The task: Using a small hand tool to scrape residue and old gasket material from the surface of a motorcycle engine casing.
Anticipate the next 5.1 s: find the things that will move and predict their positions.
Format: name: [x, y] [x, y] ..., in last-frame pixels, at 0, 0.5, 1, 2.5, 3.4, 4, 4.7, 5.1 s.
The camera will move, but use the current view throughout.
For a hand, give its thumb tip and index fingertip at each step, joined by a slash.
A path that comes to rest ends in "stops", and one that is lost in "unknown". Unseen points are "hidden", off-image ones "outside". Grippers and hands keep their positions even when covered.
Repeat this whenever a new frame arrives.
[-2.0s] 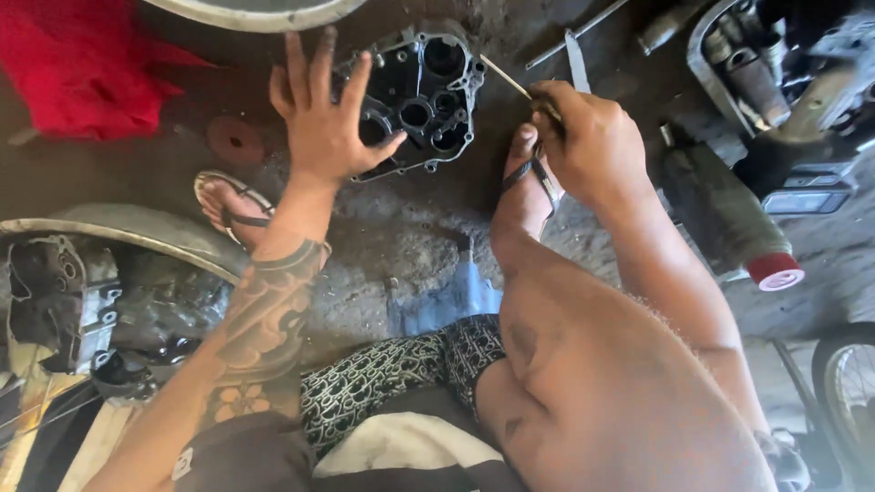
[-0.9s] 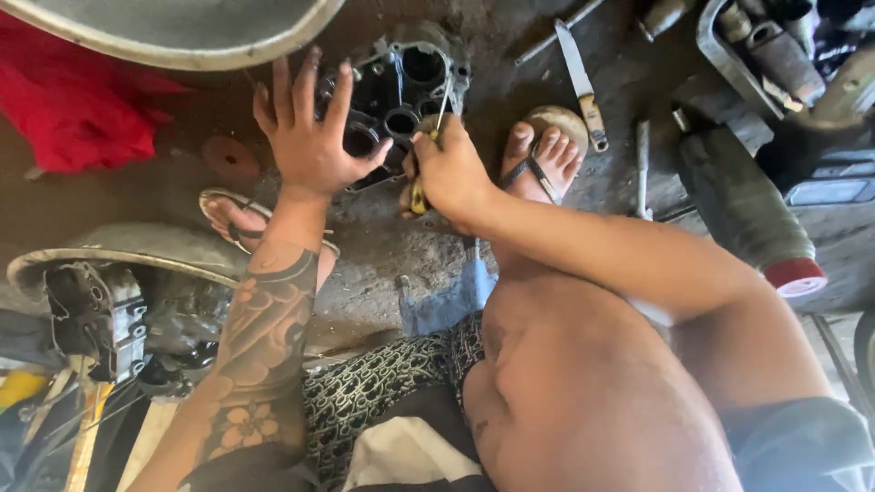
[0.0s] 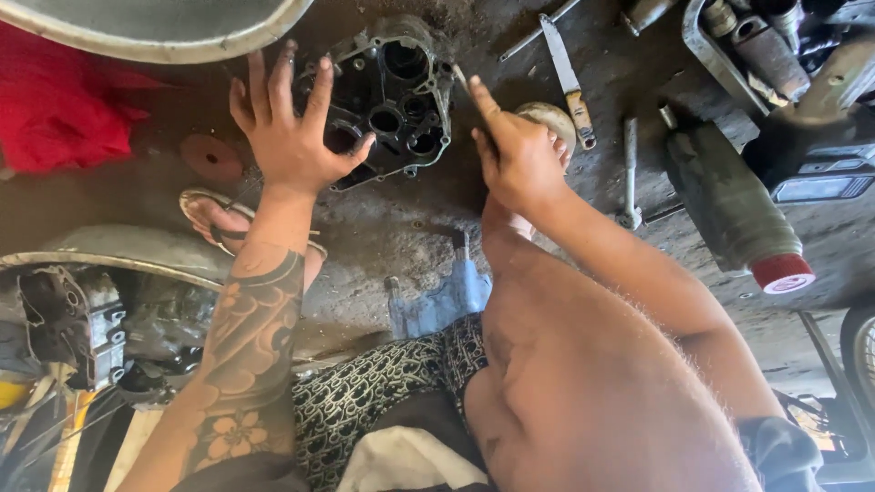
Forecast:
yellow-handled screwdriver: [473, 98] [459, 93] [475, 66] [466, 42] [467, 83] [463, 88] [459, 77] [457, 99]
left hand: [377, 123]/[331, 56] [374, 122]/[329, 57] [373, 125]/[325, 55] [365, 121]/[322, 56] [371, 125]/[315, 49] [359, 121]/[317, 56] stops
right hand: [483, 135]/[475, 81] [477, 128]/[461, 83] [504, 96]/[481, 54] [500, 75]/[470, 37] [496, 110]/[471, 82] [514, 113]/[476, 77] [507, 106]/[471, 69] [508, 116]/[471, 82]

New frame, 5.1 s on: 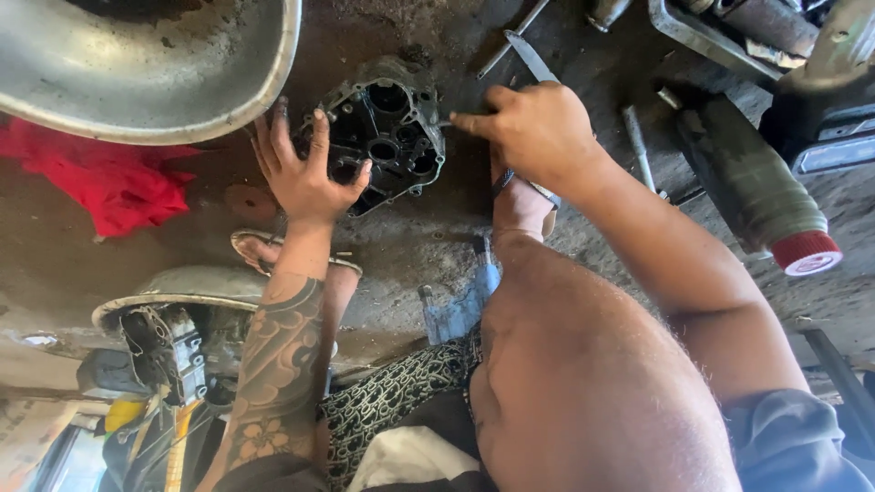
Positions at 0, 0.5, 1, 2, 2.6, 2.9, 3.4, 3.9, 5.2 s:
yellow-handled screwdriver: [450, 123] [450, 118] [457, 149] [443, 129] [444, 127] [448, 136] [446, 138] [441, 129] [443, 109]
right hand: [501, 129]/[460, 105] [505, 136]/[461, 107] [502, 150]/[466, 143] [464, 156]/[443, 128] [457, 159]/[438, 129] [467, 167]/[450, 135] [472, 163]/[447, 131] [452, 153]/[441, 112] [486, 138]/[451, 103]

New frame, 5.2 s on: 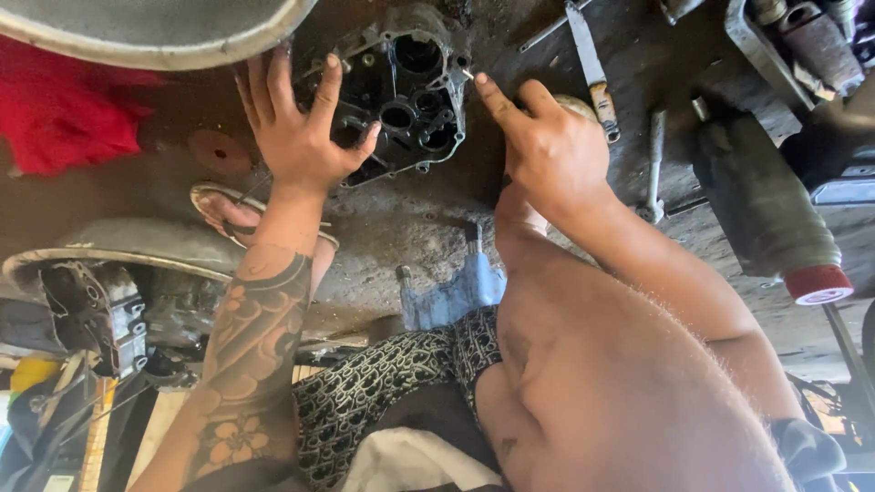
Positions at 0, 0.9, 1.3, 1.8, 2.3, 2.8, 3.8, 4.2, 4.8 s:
yellow-handled screwdriver: [473, 78] [481, 89] [473, 71] [469, 81] [433, 146] [437, 120] [489, 92] [606, 41] [618, 36]
dark engine casing half: [391, 100] [391, 101] [389, 96] [389, 98] [383, 96] [377, 100] [378, 92] stops
left hand: [380, 113]/[340, 54] [381, 110]/[339, 52] [377, 110]/[336, 53] [374, 108]/[333, 51] [372, 111]/[331, 50] [373, 116]/[324, 45] [368, 115]/[321, 45] [365, 112]/[313, 41] [361, 111]/[311, 39]
right hand: [516, 120]/[485, 73] [527, 120]/[490, 71] [509, 115]/[480, 79] [497, 127]/[471, 76] [431, 110]/[418, 100] [438, 124]/[425, 114] [498, 124]/[489, 87] [555, 117]/[586, 99] [586, 115]/[604, 101]

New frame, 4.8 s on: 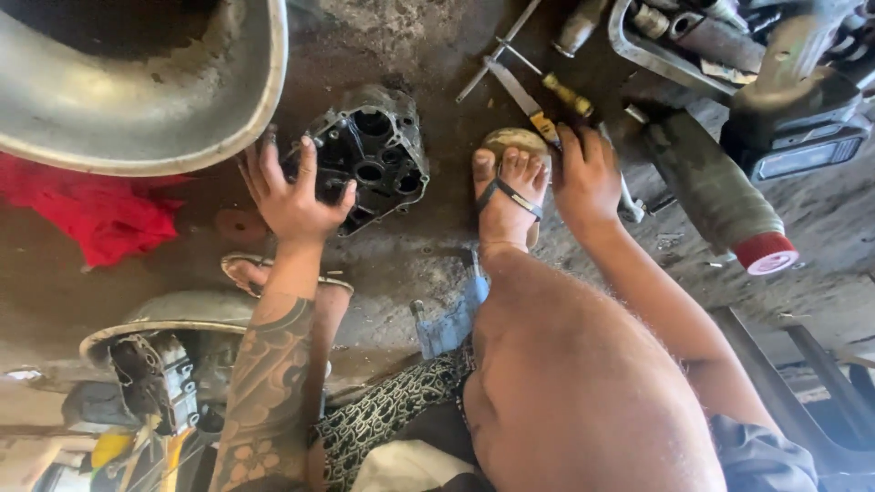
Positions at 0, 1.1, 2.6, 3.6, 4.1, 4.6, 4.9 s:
knife with yellowish handle: [530, 108] [463, 153] [485, 139] [496, 134] [505, 117] [464, 153] [448, 155]
left hand: [358, 177]/[312, 132] [353, 180]/[303, 135] [354, 177]/[303, 133] [347, 178]/[301, 133] [346, 181]/[296, 136] [351, 176]/[300, 134] [343, 173]/[289, 131]
right hand: [549, 143]/[562, 128] [469, 172]/[482, 173] [487, 163]/[495, 157] [502, 145]/[510, 140] [495, 140]/[509, 136] [445, 174]/[448, 174] [431, 173]/[440, 178]

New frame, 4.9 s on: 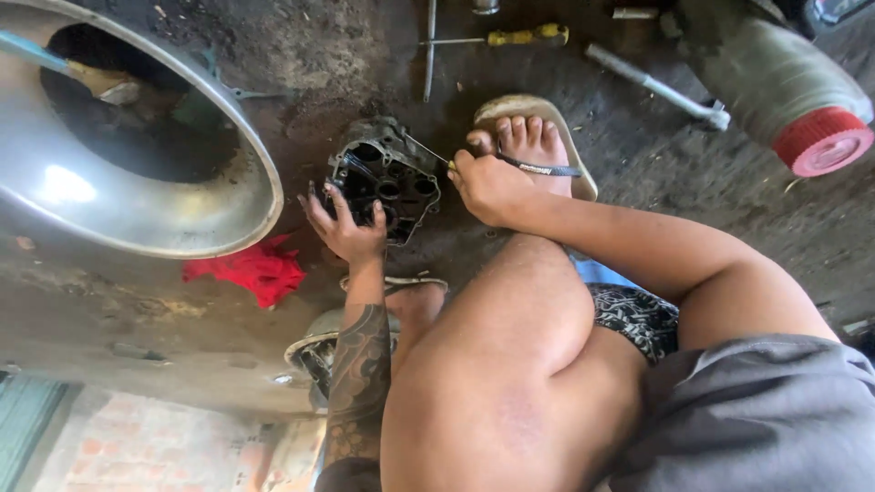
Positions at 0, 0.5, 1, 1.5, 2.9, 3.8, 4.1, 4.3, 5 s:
knife with yellowish handle: [440, 159] [443, 159] [440, 154] [440, 151] [440, 104] [430, 117] [437, 110] [432, 123] [427, 127]
dark engine casing half: [384, 182] [385, 187] [384, 183] [389, 181] [397, 179] stops
left hand: [381, 197]/[330, 180] [383, 204]/[332, 187] [383, 202]/[332, 183] [386, 201]/[336, 180] [389, 199]/[345, 179] stops
right hand: [453, 172]/[466, 172] [463, 175]/[476, 174] [467, 166]/[472, 163] [462, 163]/[468, 164] [439, 95]/[506, 78] [439, 103]/[502, 72] [440, 99]/[505, 85] [444, 112]/[513, 97] [428, 123]/[494, 123]

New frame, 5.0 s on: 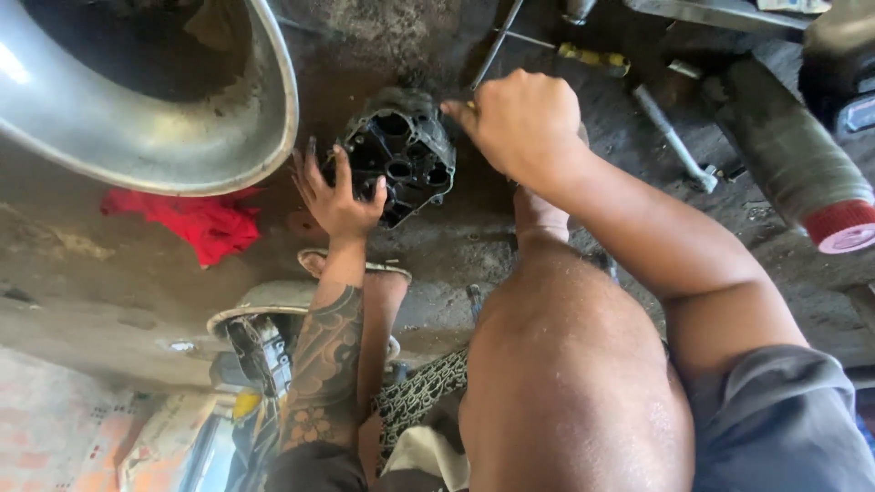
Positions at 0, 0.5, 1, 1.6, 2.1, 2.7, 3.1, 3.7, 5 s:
knife with yellowish handle: [448, 108] [444, 97] [434, 118] [432, 108] [421, 94] [439, 95] [450, 86] [475, 92] [473, 140]
right hand: [451, 104]/[517, 122] [457, 105]/[504, 121] [453, 118]/[497, 141] [436, 96]/[497, 96] [427, 87]/[495, 86] [445, 94]/[503, 104] [470, 90]/[514, 106] [501, 117]/[497, 97] [484, 116]/[532, 94]

